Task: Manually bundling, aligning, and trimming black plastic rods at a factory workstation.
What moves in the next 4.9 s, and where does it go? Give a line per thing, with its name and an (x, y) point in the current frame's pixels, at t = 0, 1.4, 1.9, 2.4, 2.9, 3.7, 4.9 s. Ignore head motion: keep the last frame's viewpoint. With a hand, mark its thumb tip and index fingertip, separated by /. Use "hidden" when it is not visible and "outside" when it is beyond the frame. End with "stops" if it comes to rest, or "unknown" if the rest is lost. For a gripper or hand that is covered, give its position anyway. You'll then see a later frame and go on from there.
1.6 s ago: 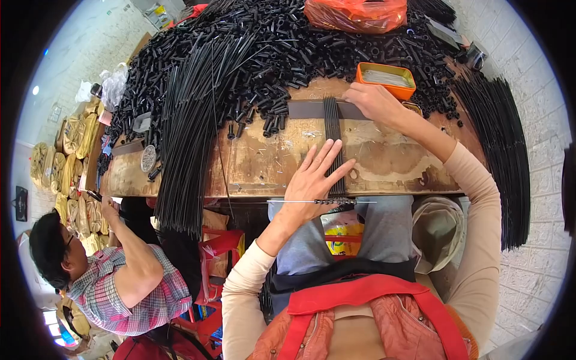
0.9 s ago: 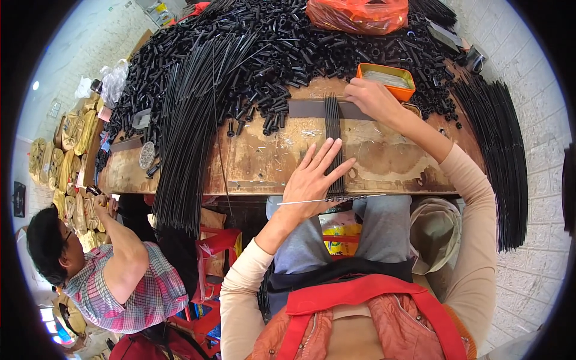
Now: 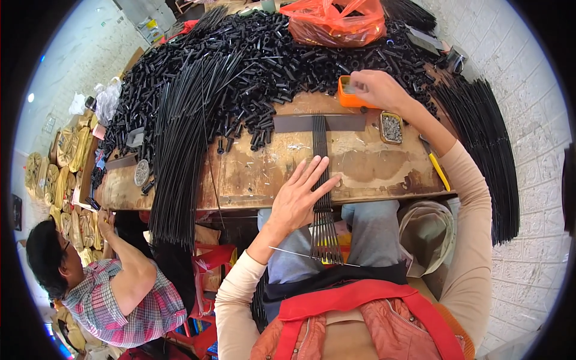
bundle of black rods: (322, 184) (323, 193) (334, 182) (369, 167) (415, 190) (338, 211) (344, 202)
left hand: (310, 196)/(340, 175) (311, 201)/(341, 178) (331, 147)/(334, 139) (368, 211)/(366, 226) (401, 236)/(427, 213) (324, 259)/(323, 246) (237, 94)/(232, 91)
right hand: (361, 90)/(357, 87) (341, 111)/(329, 98) (328, 212)/(318, 211) (403, 1)/(370, 14) (424, 31)/(399, 53) (340, 219)/(330, 221) (335, 205)/(335, 203)

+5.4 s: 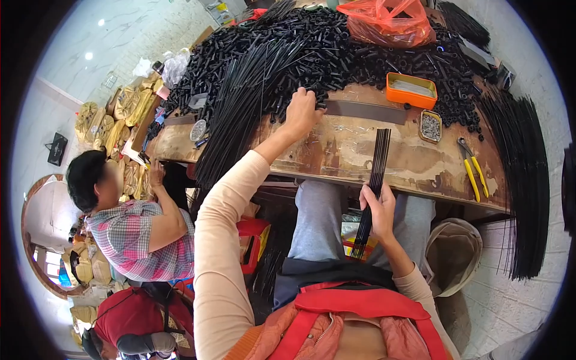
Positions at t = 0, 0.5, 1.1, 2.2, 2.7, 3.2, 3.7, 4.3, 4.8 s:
bundle of black rods: (374, 187) (369, 193) (352, 254) (352, 251) (350, 252) stops
black plastic runner tube: hidden hidden (300, 174) (323, 200) (324, 201) (330, 204) stops
black plastic top cap: hidden (324, 119) (273, 183) (299, 207) (301, 207) (303, 208) (298, 213) (303, 215) (309, 217)
left hand: (322, 110)/(314, 102) (344, 118)/(348, 119) (300, 178)/(308, 175) (318, 201)/(327, 197) (321, 204)/(327, 199) (324, 208)/(328, 203) (324, 212)/(320, 207) (328, 216)/(328, 199) (325, 215)/(341, 209)
right hand: (365, 189)/(366, 186) (366, 189)/(361, 188) (345, 240)/(343, 238) (344, 238)/(344, 237) unknown

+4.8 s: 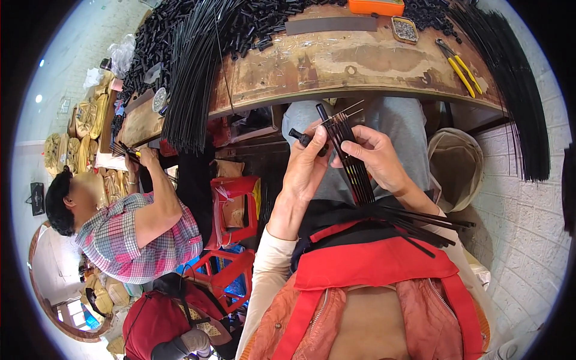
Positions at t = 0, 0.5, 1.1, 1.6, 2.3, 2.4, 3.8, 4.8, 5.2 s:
bundle of black rods: (354, 166) (354, 166) (355, 170) (354, 170) (353, 169) (353, 169) (331, 158) (323, 142) (321, 141)
black plastic runner tube: (324, 115) (327, 116) (327, 114) (326, 111) (330, 110) (330, 110) (309, 116) (300, 106) (297, 107)
black plastic top cap: (301, 137) (305, 139) (319, 92) (318, 85) (320, 90) (319, 90) (294, 91) (283, 85) (281, 87)
thin metal wire: (346, 110) (345, 111) (346, 112) (345, 111) (344, 109) (344, 109) (333, 108) (318, 95) (316, 94)
left hand: (318, 128)/(334, 121) (321, 129)/(340, 122) (329, 96)/(347, 92) (320, 99)/(318, 88) (323, 106)/(319, 89) (321, 106)/(317, 89) (307, 125)/(303, 105) (305, 122)/(298, 97) (306, 122)/(301, 99)
right hand: (345, 143)/(339, 141) (346, 147)/(335, 140) (347, 148)/(333, 131) unknown

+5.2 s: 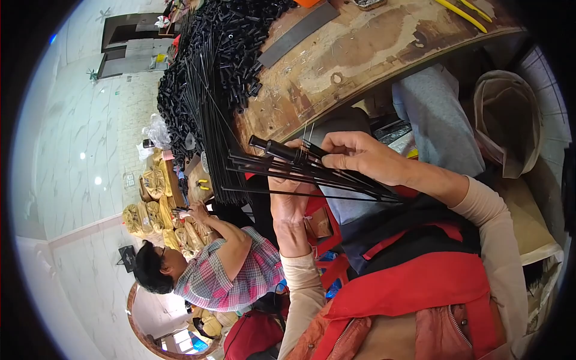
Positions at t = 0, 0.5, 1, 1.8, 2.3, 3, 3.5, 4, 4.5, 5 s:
bundle of black rods: (328, 177) (331, 176) (331, 182) (328, 188) (332, 187) (337, 180) (338, 180) (334, 183) (323, 188) (360, 167)
black plastic runner tube: (292, 156) (299, 152) (301, 157) (293, 162) (297, 146) (306, 140) (305, 144) (305, 153) (319, 173) (362, 153)
black plastic top cap: (268, 146) (273, 140) (275, 144) (266, 149) (271, 126) (280, 120) (280, 127) (280, 136) (294, 161) (349, 128)
yellow-handled pliers: (461, 10) (461, 10) (461, 10) (461, 10) (461, 10) (461, 10) (461, 10) (461, 10) (461, 10) outside
thin metal wire: (305, 132) (314, 130) (310, 137) (306, 140) (312, 133) (320, 127) (317, 133) (318, 142) (336, 169) (347, 159)
left hand: (302, 172)/(296, 142) (304, 165)/(299, 139) (304, 165)/(299, 142) (298, 160)/(299, 121) (317, 156)/(307, 152) (327, 145)/(320, 137) (327, 148)/(321, 142) (323, 161)/(323, 154) (343, 178)/(352, 173) (376, 170)/(378, 160)
right hand: (325, 163)/(324, 164) (330, 162)/(334, 163) (331, 162)/(328, 168) (329, 171)/(323, 171) (327, 162)/(325, 156) (331, 155)/(331, 147) (336, 152)/(330, 148) (338, 161)/(325, 164) (348, 183)/(332, 173) (452, 2)/outside

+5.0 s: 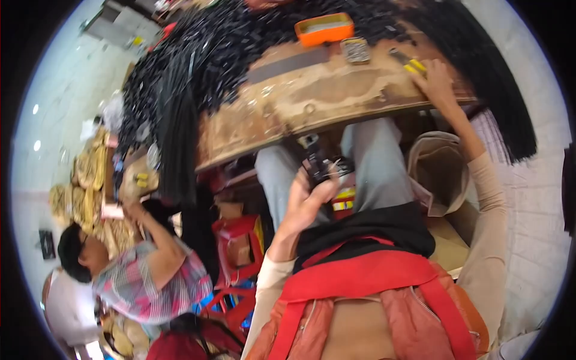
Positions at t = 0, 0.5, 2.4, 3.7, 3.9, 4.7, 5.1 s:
bundle of black rods: (315, 180) (296, 176) (301, 186) (288, 189) (293, 183) stops
black plastic runner tube: (319, 169) (297, 162) (313, 180) (297, 178) (299, 171) (291, 168) (295, 170)
black plastic top cap: (312, 148) (284, 143) (311, 159) (290, 159) (293, 149) (282, 146) (286, 148)
yellow-handled pliers: (411, 64) (373, 169) (361, 197) (343, 196) (345, 189) (344, 166) (345, 167)
thin metal wire: (303, 174) (313, 168) (327, 184) (311, 179) (313, 172) (304, 165) (307, 167)
left hand: (328, 183)/(330, 177) (324, 171)/(325, 165) (334, 198)/(336, 174) (307, 197)/(311, 185) (314, 182)/(320, 180) (309, 177)/(306, 183) (313, 180)/(312, 183)
right hand: (412, 75)/(421, 63) (376, 174)/(360, 158) (366, 228)/(361, 213) (348, 185)/(373, 225) (350, 180)/(373, 208) (367, 165)/(331, 143) (366, 164)/(333, 141)

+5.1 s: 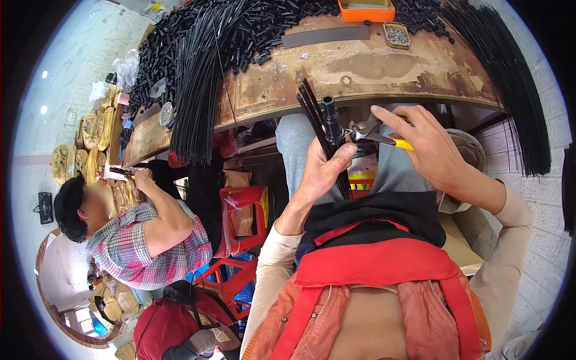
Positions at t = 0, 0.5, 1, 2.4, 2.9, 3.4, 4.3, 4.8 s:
bundle of black rods: (326, 146) (325, 145) (326, 148) (333, 148) (322, 149) (327, 150) (328, 118) (325, 146)
black plastic runner tube: (334, 132) (333, 130) (337, 137) (346, 142) (332, 142) (341, 143) (329, 101) (326, 127)
black plastic top cap: (328, 108) (328, 106) (334, 113) (349, 118) (326, 119) (339, 122) (324, 84) (319, 108)
yellow-handled pliers: (389, 138) (389, 136) (392, 153) (402, 171) (381, 160) (392, 165) (398, 37) (413, 30)
left hand: (353, 146)/(349, 150) (352, 144)/(344, 145) (354, 153)/(348, 155) (364, 164)/(372, 146) (354, 157)/(354, 145) (363, 163)/(357, 147) (339, 107)/(346, 105) (337, 135)/(344, 126)
right hand: (405, 141)/(379, 110) (404, 141)/(382, 108) (404, 187)/(398, 150) (430, 198)/(408, 197) (376, 171)/(377, 176) (389, 169)/(402, 189) (404, 42)/(404, 36) (398, 25)/(393, 27)

